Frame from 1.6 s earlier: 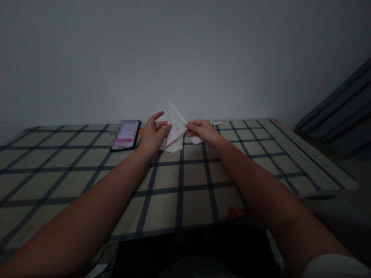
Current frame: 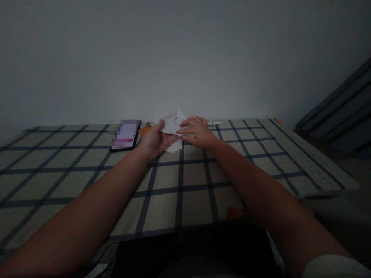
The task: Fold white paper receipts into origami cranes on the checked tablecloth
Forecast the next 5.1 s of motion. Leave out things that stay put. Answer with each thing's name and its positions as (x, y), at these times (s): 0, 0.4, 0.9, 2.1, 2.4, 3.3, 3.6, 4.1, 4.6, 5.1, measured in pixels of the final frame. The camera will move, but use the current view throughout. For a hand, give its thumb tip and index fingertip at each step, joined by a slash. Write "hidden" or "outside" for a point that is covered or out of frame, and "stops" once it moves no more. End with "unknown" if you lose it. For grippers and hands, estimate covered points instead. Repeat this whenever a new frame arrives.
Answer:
white printed paper receipt: (175, 123) (179, 125) (181, 130) (182, 128) (181, 127) (181, 128) (180, 127) (179, 127) stops
left hand: (164, 120)/(176, 118) (181, 132)/(180, 127) (179, 131)/(178, 127) (180, 131)/(177, 133) (178, 130)/(175, 134) (175, 126)/(173, 129) (172, 122)/(170, 126) (168, 121)/(166, 124) (164, 120)/(160, 121) (156, 117)/(156, 119)
right hand: (180, 137)/(178, 134) (181, 125)/(190, 132) (183, 122)/(184, 124) (187, 118)/(188, 121) (189, 116)/(190, 121) (188, 118)/(189, 121) (188, 118)/(189, 122) (188, 119)/(189, 122) stops

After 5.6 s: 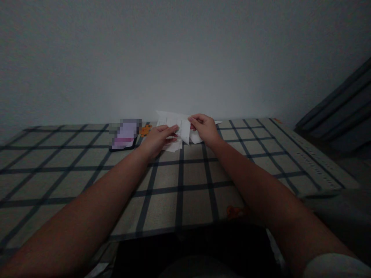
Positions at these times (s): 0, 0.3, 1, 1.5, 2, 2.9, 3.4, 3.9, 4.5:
white printed paper receipt: (179, 124) (176, 124) (175, 125) (178, 121) (181, 118) (184, 114) (178, 122) (184, 136) (186, 134)
left hand: (178, 126)/(176, 130) (176, 127)/(170, 133) (174, 128)/(173, 131) (179, 129)/(177, 135) (182, 133)/(179, 138) (184, 140)/(181, 138) (177, 126)/(177, 129) (181, 133)/(180, 137) (181, 133)/(181, 137)
right hand: (188, 117)/(189, 122) (187, 117)/(188, 123) (182, 124)/(185, 130) (187, 118)/(188, 123) (190, 116)/(190, 121) (194, 112)/(194, 118) (187, 119)/(187, 122) (182, 130)/(183, 131) (183, 126)/(184, 127)

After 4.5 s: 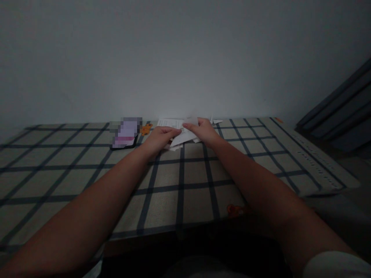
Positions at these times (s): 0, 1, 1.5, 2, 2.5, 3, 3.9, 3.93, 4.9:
white printed paper receipt: (186, 133) (189, 128) (175, 121) (181, 123) (174, 123) (177, 123) (176, 118) (175, 117) (178, 126)
left hand: (181, 132)/(181, 136) (179, 129)/(180, 125) (170, 123)/(169, 126) (179, 127)/(181, 126) (175, 123)/(176, 121) (171, 122)/(173, 118) (181, 129)/(181, 120) (182, 129)/(182, 121) (179, 127)/(178, 126)
right hand: (183, 125)/(185, 126) (188, 121)/(189, 121) (185, 125)/(185, 128) (182, 126)/(188, 131) (184, 127)/(190, 131) (188, 127)/(188, 116) (181, 133)/(175, 124) (181, 133)/(175, 125) (184, 124)/(183, 123)

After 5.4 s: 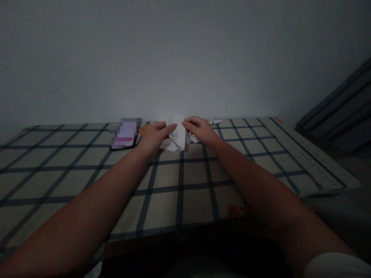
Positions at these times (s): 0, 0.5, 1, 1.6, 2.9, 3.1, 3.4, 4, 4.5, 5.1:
white printed paper receipt: (177, 131) (179, 134) (179, 135) (178, 133) (180, 125) (180, 124) (178, 122) (176, 120) stops

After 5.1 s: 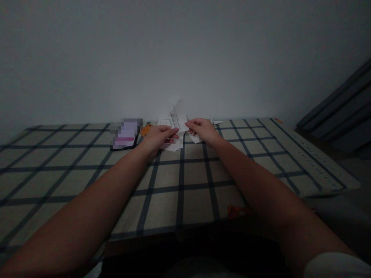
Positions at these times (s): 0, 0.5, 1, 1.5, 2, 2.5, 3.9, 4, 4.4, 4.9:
white printed paper receipt: (179, 118) (174, 122) (173, 123) (180, 133) (179, 136) (180, 137) (178, 138) (178, 138) (181, 134) (182, 139)
left hand: (180, 129)/(176, 135) (179, 129)/(178, 132) (175, 124)/(173, 128) (179, 129)/(176, 134) (179, 130)/(176, 134) (181, 132)/(177, 135) (174, 124)/(172, 124) (173, 123)/(172, 124) (179, 128)/(178, 132) (182, 134)/(180, 137)
right hand: (185, 123)/(186, 127) (182, 128)/(184, 133) (181, 133)/(185, 138) (183, 127)/(187, 133) (184, 125)/(187, 132) (185, 124)/(187, 131) (183, 127)/(185, 133) (183, 127)/(185, 133) (188, 120)/(188, 127) (184, 124)/(184, 125)

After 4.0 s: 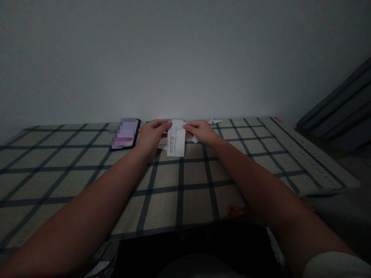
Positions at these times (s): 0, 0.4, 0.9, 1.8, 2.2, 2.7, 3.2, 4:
left hand: (172, 123)/(171, 123) (178, 128)/(178, 132) (181, 134)/(179, 137) (179, 134)/(181, 136) (177, 132)/(178, 134) (178, 132)/(179, 133) (175, 129)/(173, 128) (174, 131)/(175, 130)
right hand: (182, 127)/(184, 133) (187, 120)/(188, 127) (184, 123)/(184, 125) (181, 132)/(181, 132) (190, 124)/(191, 125) (185, 125)/(184, 125) (186, 126)/(187, 127) (182, 131)/(182, 132)

